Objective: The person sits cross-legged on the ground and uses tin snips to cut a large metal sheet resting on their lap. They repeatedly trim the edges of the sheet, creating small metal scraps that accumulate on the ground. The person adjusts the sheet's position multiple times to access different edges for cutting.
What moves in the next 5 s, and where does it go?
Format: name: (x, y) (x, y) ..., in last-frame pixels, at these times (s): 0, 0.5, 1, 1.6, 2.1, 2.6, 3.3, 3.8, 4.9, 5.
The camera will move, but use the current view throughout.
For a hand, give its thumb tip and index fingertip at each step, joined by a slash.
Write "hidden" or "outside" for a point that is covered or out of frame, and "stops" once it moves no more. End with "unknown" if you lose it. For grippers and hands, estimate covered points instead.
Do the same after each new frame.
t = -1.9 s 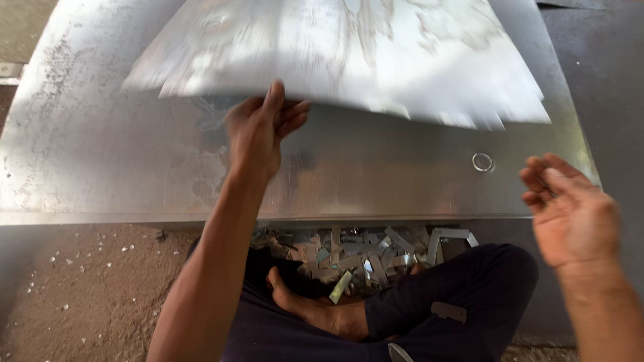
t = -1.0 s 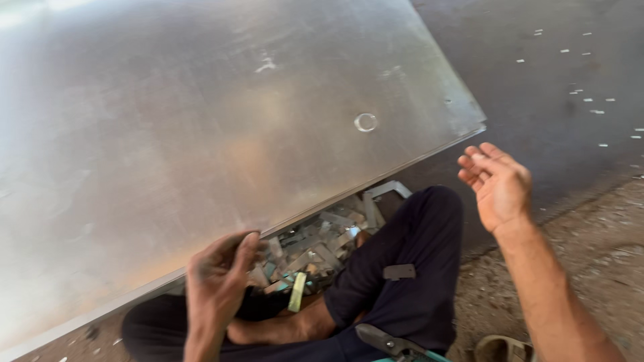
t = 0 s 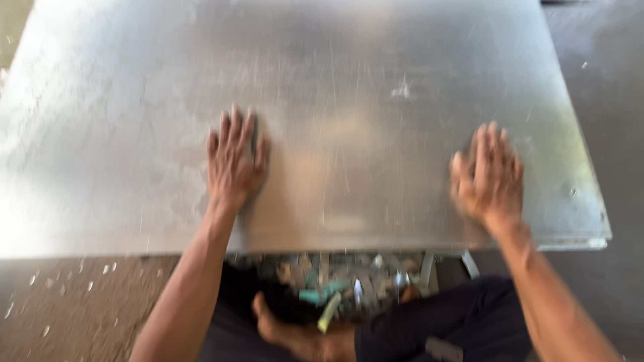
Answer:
large metal sheet with ring mark: (302, 116) (360, 116) (342, 157) (342, 157) (356, 161) (356, 150) (355, 135) (360, 166) (344, 204) (342, 205)
small dark notched marking gauge: (443, 349) (443, 349) (443, 349) (474, 332) (597, 344) (561, 337) (630, 277) outside (562, 329) (541, 315)
left hand: (263, 139)/(248, 111) (266, 142)/(250, 121) (340, 259)/(346, 235) (508, 223)/(552, 205) (427, 231)/(463, 226) unknown
right hand: (457, 157)/(483, 127) (446, 176)/(488, 147) (381, 272)/(382, 249) (451, 328)/(466, 305) (564, 341)/(569, 336) (532, 330)/(537, 324) (630, 265)/(596, 250) (632, 346)/(621, 332) (563, 329)/(557, 315) (549, 327)/(537, 304)

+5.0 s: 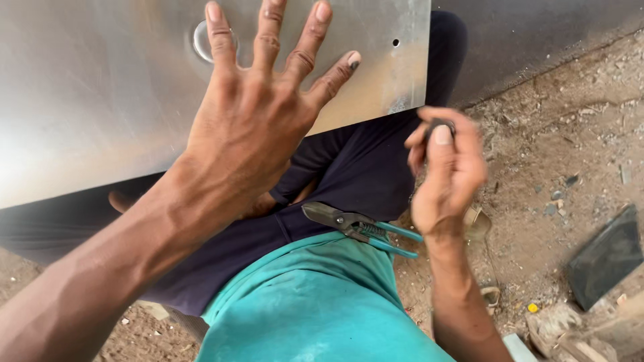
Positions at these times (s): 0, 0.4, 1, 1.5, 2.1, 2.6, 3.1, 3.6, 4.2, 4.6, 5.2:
large metal sheet with ring mark: (166, 75) (172, 88) (163, 101) (173, 109) (156, 172) (100, 197) (136, 184) (164, 135) (200, 126) (189, 120) (171, 100)
teal-handled tin snips: (355, 224) (355, 224) (355, 224) (355, 224) (411, 253) (275, 199) (304, 193) (337, 210) (353, 190) (348, 186) (368, 147)
small dark notched marking gauge: (440, 130) (397, 125) (404, 135) (410, 141) (404, 146) stops
narrow metal offcut strip: hidden hidden hidden hidden hidden hidden hidden hidden hidden (357, 117) (359, 101)
left hand: (292, 118)/(359, 61) (305, 119)/(363, 61) (310, 125)/(359, 61) (322, 152)/(354, 102) (131, 238)/(141, 223) (163, 247)/(184, 210) (152, 240)/(165, 217) (279, 150)/(287, 141) (314, 147)/(318, 139) (311, 154)/(315, 151) (277, 163)/(281, 155)
right hand: (453, 137)/(438, 111) (392, 128)/(403, 117) (353, 145)/(360, 136) (415, 156)/(430, 135) (413, 263)/(409, 258) (333, 244)/(313, 219) (355, 223)/(353, 215) (334, 274)/(311, 238) (340, 240)/(328, 228) (331, 231)/(322, 220) (359, 198)/(359, 194)

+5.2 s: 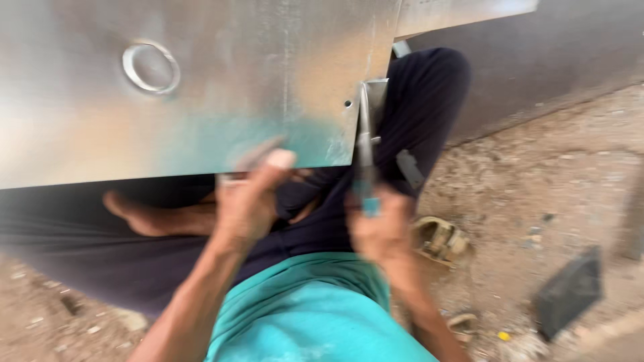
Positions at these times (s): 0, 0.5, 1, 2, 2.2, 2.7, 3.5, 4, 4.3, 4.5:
large metal sheet with ring mark: (186, 80) (231, 60) (238, 50) (184, 96) (179, 98) (167, 98) (230, 75) (165, 93) (139, 85) (194, 70)
teal-handled tin snips: (366, 156) (369, 166) (378, 148) (261, 205) (223, 207) (209, 205) (318, 223) (365, 215) (357, 181) (370, 168)
narrow metal offcut strip: (376, 106) hidden hidden (338, 90) (335, 88) (327, 86) (353, 91) (319, 143) (265, 147) (229, 150)
left hand: (290, 158)/(291, 152) (371, 103)/(368, 94) (382, 97)/(376, 92) (217, 180)/(186, 137) (212, 178)/(166, 126) (208, 181)/(178, 130) (303, 161)/(277, 159) (263, 175)/(253, 142) (289, 123)/(302, 113) (340, 106)/(351, 98)
right hand: (356, 204)/(355, 201) (327, 233)/(313, 197) (339, 208)/(323, 188) (367, 222)/(342, 197) (346, 207)/(329, 185) (339, 196)/(343, 191) (372, 259)/(371, 257) (393, 250)/(384, 249) (353, 247)/(333, 223) (350, 230)/(335, 211)

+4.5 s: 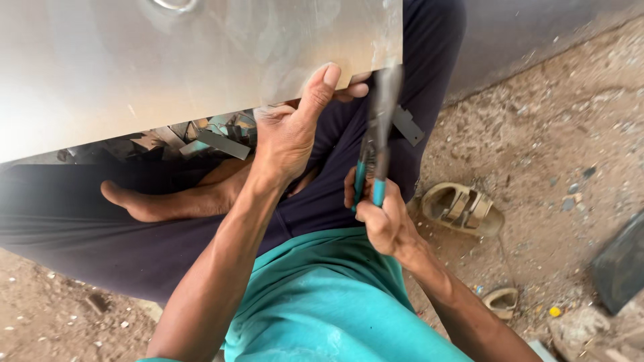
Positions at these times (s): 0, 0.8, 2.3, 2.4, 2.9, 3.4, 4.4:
large metal sheet with ring mark: (181, 55) (179, 72) (174, 74) (176, 76) (148, 61) (33, 103) (35, 135)
teal-handled tin snips: (376, 141) (409, 165) (355, 110) (355, 111) (369, 162) (322, 143) (236, 109)
left hand: (333, 76)/(348, 67) (133, 125)/(169, 122) (345, 55)/(344, 49) (346, 56)/(345, 50) (246, 104)/(244, 97) (107, 94)/(172, 83) (31, 167)/(65, 139)
right hand: (364, 208)/(347, 189) (409, 216)/(395, 215) (320, 181)/(316, 178) (319, 180)/(316, 180) (365, 218)/(352, 204) (477, 48)/(480, 44) (254, 152)/(259, 150)

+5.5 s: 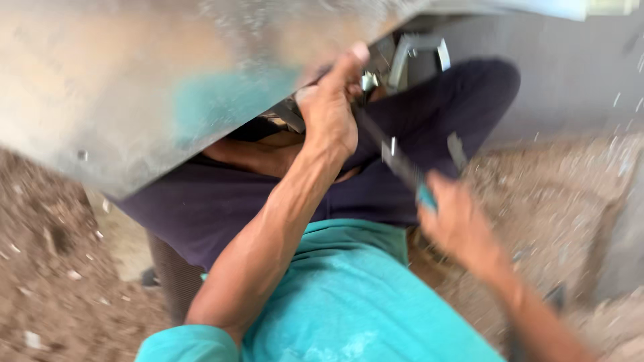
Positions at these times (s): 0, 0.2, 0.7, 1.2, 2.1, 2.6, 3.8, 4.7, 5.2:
large metal sheet with ring mark: (171, 65) (225, 39) outside outside (305, 35) (302, 46) (292, 56) (383, 51) (418, 59)
teal-handled tin snips: (399, 164) (394, 227) (415, 221) (415, 221) (415, 221) (415, 221) (415, 221) (474, 272) (457, 190)
small dark notched marking gauge: (457, 151) (457, 151) (457, 151) (457, 151) (475, 64) hidden hidden (463, 165) (463, 165)
left hand: (357, 47)/(352, 63) (379, 155)/(365, 111) (112, 188)/(132, 193) (190, 170)/(192, 176) (406, 125)/(410, 142) (402, 127)/(403, 146) (384, 121)/(388, 134) (478, 116)/(458, 124) (500, 128)/(488, 123)
right hand: (423, 202)/(432, 188) (419, 266)/(427, 242) (398, 66)/(394, 74) (359, 191)/(358, 208) (495, 66)/(502, 54) (503, 113)/(490, 111) (509, 47)/(490, 39) (470, 268)/(460, 251) (472, 252)/(444, 223)

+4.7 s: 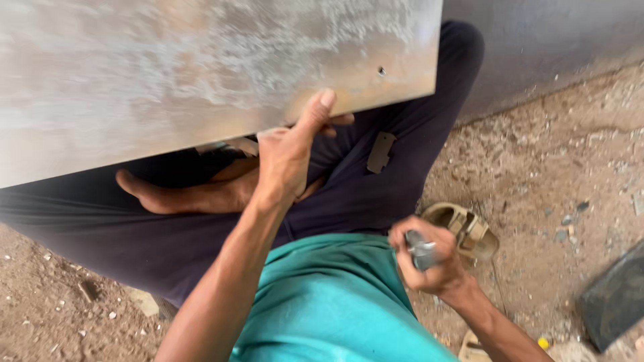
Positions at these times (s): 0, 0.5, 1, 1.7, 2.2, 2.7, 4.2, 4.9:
large metal sheet with ring mark: (201, 65) (222, 66) (190, 101) (104, 133) (103, 148) (105, 140) outside (15, 173)
teal-handled tin snips: (421, 249) (384, 167) (376, 197) (280, 184) (280, 177) (263, 186) (200, 160) (212, 164)
left hand: (330, 99)/(336, 107) (350, 107)/(353, 100) (334, 108)/(333, 95) (154, 215)/(165, 205) (155, 219)/(169, 215) (163, 226)/(174, 228) (28, 299)/(31, 276) outside/(22, 244)
right hand: (404, 248)/(395, 232) (390, 235)/(365, 208) (366, 251)/(355, 238) (307, 235)/(285, 216) (300, 215)/(293, 212) (272, 219)/(258, 212) (233, 204)/(219, 198) (249, 194)/(243, 194)

